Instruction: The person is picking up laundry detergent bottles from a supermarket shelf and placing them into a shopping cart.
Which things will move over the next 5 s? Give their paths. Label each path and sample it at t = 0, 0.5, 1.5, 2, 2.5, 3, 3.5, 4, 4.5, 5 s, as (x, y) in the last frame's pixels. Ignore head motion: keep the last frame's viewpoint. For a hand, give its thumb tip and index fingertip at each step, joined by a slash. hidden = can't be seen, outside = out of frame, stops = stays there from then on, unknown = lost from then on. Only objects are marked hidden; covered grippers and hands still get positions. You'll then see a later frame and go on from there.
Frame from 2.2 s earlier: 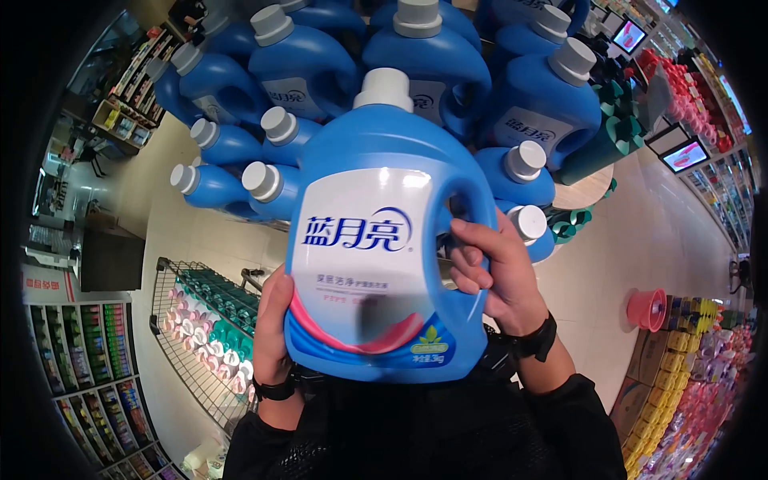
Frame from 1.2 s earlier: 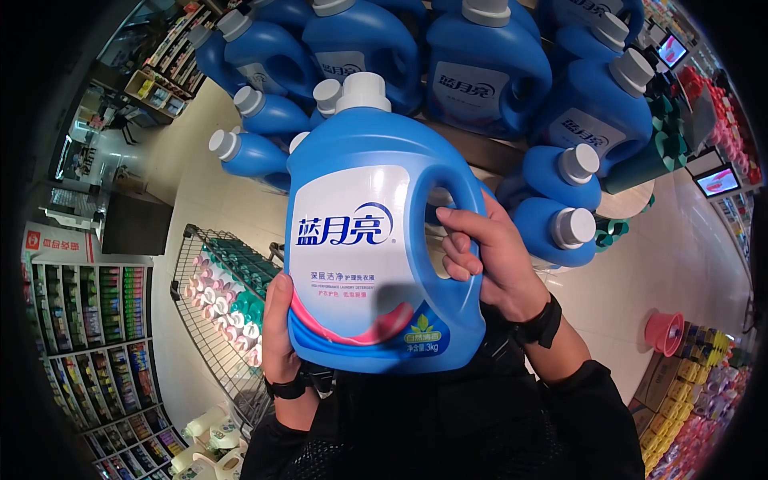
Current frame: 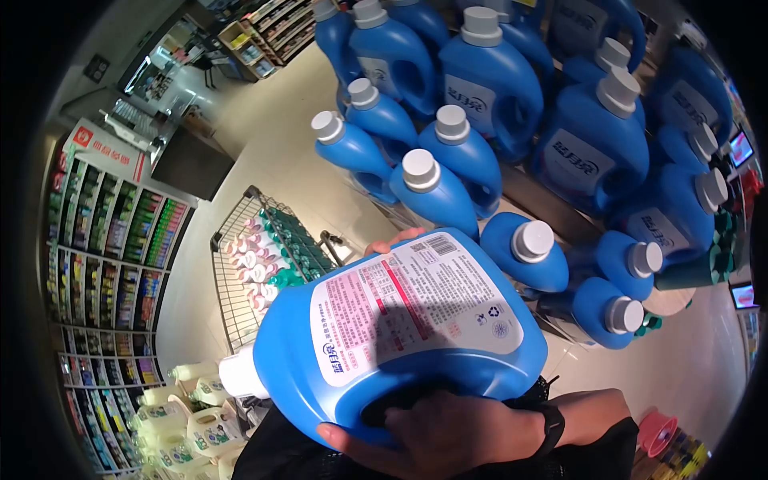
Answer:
large blue detergent bottle with white cap and green badge: (396, 336) (412, 335) (522, 423) (533, 437) (543, 413) (541, 404) (548, 399) (548, 398) (540, 382) (536, 300)
large blue detergent bottle with white cap: (523, 254) (523, 254) (523, 254) (522, 258) (525, 256) (535, 241) (544, 218) (542, 212) (549, 206) (549, 206)
left hand: (346, 311)/(352, 259) (379, 304)/(402, 248) (483, 365)/(492, 358) (520, 285)/(488, 253) (513, 284)/(505, 257) (524, 268)/(521, 252) (544, 248)/(542, 245) (551, 243)/(544, 242) (505, 348)/(530, 306) (500, 318)/(513, 240)
right hand: (403, 434)/(337, 431) (407, 402)/(374, 374) (525, 449)/(538, 445) (533, 461)/(543, 452) (538, 442)/(550, 432) (539, 431)/(551, 420) (540, 428)/(553, 418) (538, 428)/(553, 418) (551, 420)/(565, 419) (565, 328)/(571, 322)

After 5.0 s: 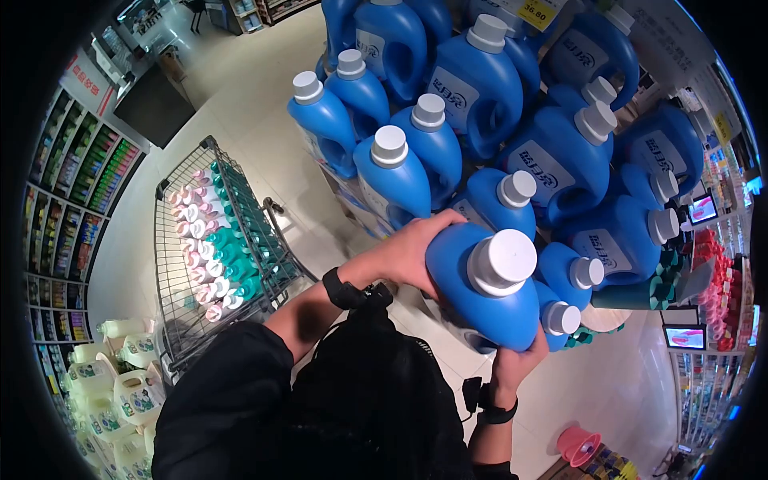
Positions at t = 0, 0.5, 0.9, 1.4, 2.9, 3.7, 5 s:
large blue detergent bottle with white cap and green badge: (484, 286) (482, 244) (479, 248) (474, 250) (467, 253) stops
large blue detergent bottle with white cap and purple badge: (392, 180) (392, 180) (392, 180) (392, 180) (379, 178) (414, 204) (487, 406)
left hand: (447, 298)/(470, 226) (452, 247)/(467, 185) (455, 242)/(478, 188) (437, 240)/(463, 200) (369, 188)/(381, 149) (303, 268)/(347, 175) (468, 436)/(464, 409)
right hand: (507, 318)/(513, 314) (504, 268)/(516, 256) (497, 268)/(509, 249) (487, 277)/(507, 245) (394, 194)/(417, 163) (461, 265)/(517, 183) (522, 431)/(519, 439)

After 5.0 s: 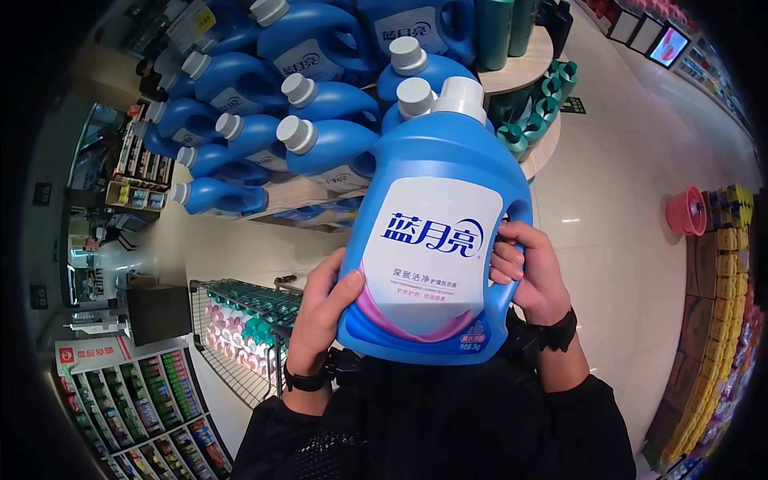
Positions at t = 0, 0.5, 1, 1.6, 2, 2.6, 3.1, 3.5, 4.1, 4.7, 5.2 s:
large blue detergent bottle with white cap and green badge: (336, 156) (336, 156) (336, 156) (335, 152) (335, 157) (336, 155) (300, 168) (272, 175) (263, 178) stops
large blue detergent bottle with white cap and purple badge: (434, 234) (457, 223) (436, 205) (433, 195) (417, 205) (435, 204) (411, 197) (401, 196) (403, 200) (338, 167) (327, 212)
left hand: (359, 270)/(373, 253) (401, 281)/(410, 222) (336, 184)/(275, 179) (358, 163)/(294, 171) (347, 177)/(304, 178) (384, 132)/(385, 138) (340, 141)/(343, 149) (307, 148)/(308, 154) (293, 154)/(293, 159) (298, 189)/(315, 155) (280, 220)/(263, 172)
right hand: (502, 222)/(510, 234) (506, 252)/(519, 258) (482, 247)/(488, 238) (471, 227)/(476, 221) (451, 227)/(456, 222) (471, 231)/(480, 228) (449, 225)/(450, 221) (434, 220)/(438, 215) (433, 225)/(438, 218) (361, 144)/(373, 142) (325, 182)/(340, 176)

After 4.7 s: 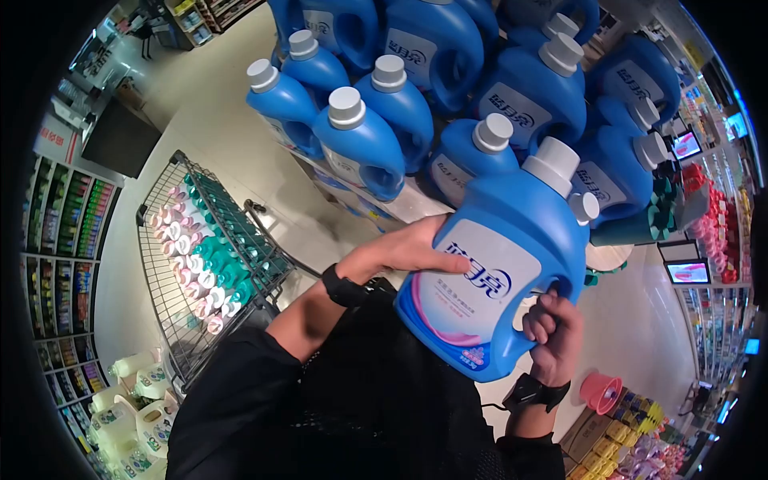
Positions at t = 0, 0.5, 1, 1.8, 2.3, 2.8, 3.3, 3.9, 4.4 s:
large blue detergent bottle with white cap and purple badge: (494, 266) (438, 278) (417, 254) (449, 220) (459, 212) (454, 206) (355, 164) stops
left hand: (474, 276)/(482, 231) (419, 274)/(432, 200) (417, 215)/(426, 184) (435, 208)/(437, 166) (455, 217)/(463, 150) (446, 219)/(442, 161) (389, 280)/(413, 284) (230, 391)/(220, 384) (209, 388)/(214, 397)
right hand: (550, 302)/(554, 304) (502, 297)/(509, 296) (468, 266)/(486, 273) (490, 228)/(499, 203) (469, 228)/(511, 191) (482, 245)/(515, 219) (423, 334)/(415, 306) (311, 341)/(309, 331) (247, 343)/(267, 346)

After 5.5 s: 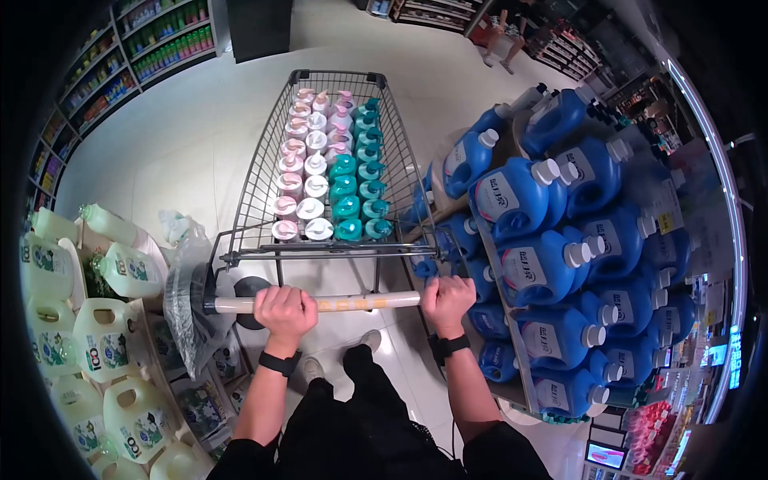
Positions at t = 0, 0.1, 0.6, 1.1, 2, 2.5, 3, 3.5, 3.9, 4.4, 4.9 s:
wire shopping cart loaded with pump bottles: (328, 178) (341, 164) (359, 134) (365, 108) (372, 101) (374, 104) (364, 110) (374, 126) (376, 139) (377, 129) (381, 117)
smaller blue detergent bottle with blue cap and dark blue label: (490, 322) (490, 322) (490, 322) (490, 322) (490, 322) (490, 322) (490, 322) (490, 322) (473, 273) (473, 270) (520, 232)
left hand: (302, 290)/(298, 301) (311, 266)/(307, 276) (294, 186)/(291, 197) (293, 131)/(288, 137) (305, 92)/(299, 98) (300, 98)/(297, 104) (299, 104)/(296, 112) (292, 111)/(296, 116) (294, 114)/(292, 115) (303, 112)/(300, 117) (410, 194)/(413, 171)
right hand: (435, 277)/(435, 290) (440, 260)/(441, 272) (414, 199)/(416, 213) (392, 145)/(393, 158) (383, 111)/(381, 125) (386, 115)/(386, 127) (389, 133)/(392, 129) (473, 327)/(481, 324) (473, 314)/(480, 316) (466, 313)/(469, 315) (490, 317)/(491, 310)

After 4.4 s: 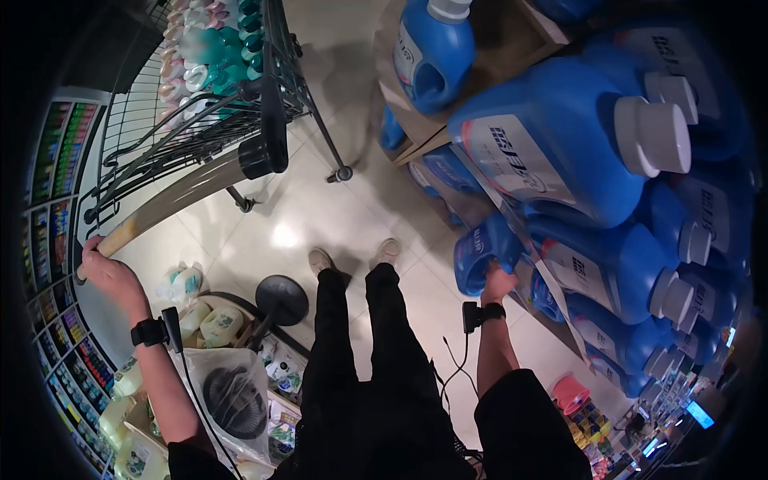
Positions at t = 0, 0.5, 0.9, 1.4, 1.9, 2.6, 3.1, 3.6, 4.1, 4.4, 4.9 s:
wire shopping cart loaded with pump bottles: (198, 90) (177, 81) stops
smaller blue detergent bottle with blue cap and dark blue label: (485, 254) (512, 442) outside (452, 473) outside outside outside outside outside (413, 466) (366, 416)
left hand: (89, 252)/(98, 236) (261, 359)/(224, 311) outside/(437, 464) outside outside outside outside outside outside/(399, 467) (346, 449)/(337, 402) (373, 467)/(380, 441)
right hand: (492, 256)/(497, 256) (503, 392)/(505, 385) (532, 464)/(536, 462) (496, 441)/(498, 439) (511, 449)/(512, 450) (509, 459)/(508, 458) (508, 468)/(510, 463) outside outside outside outside/(360, 460)

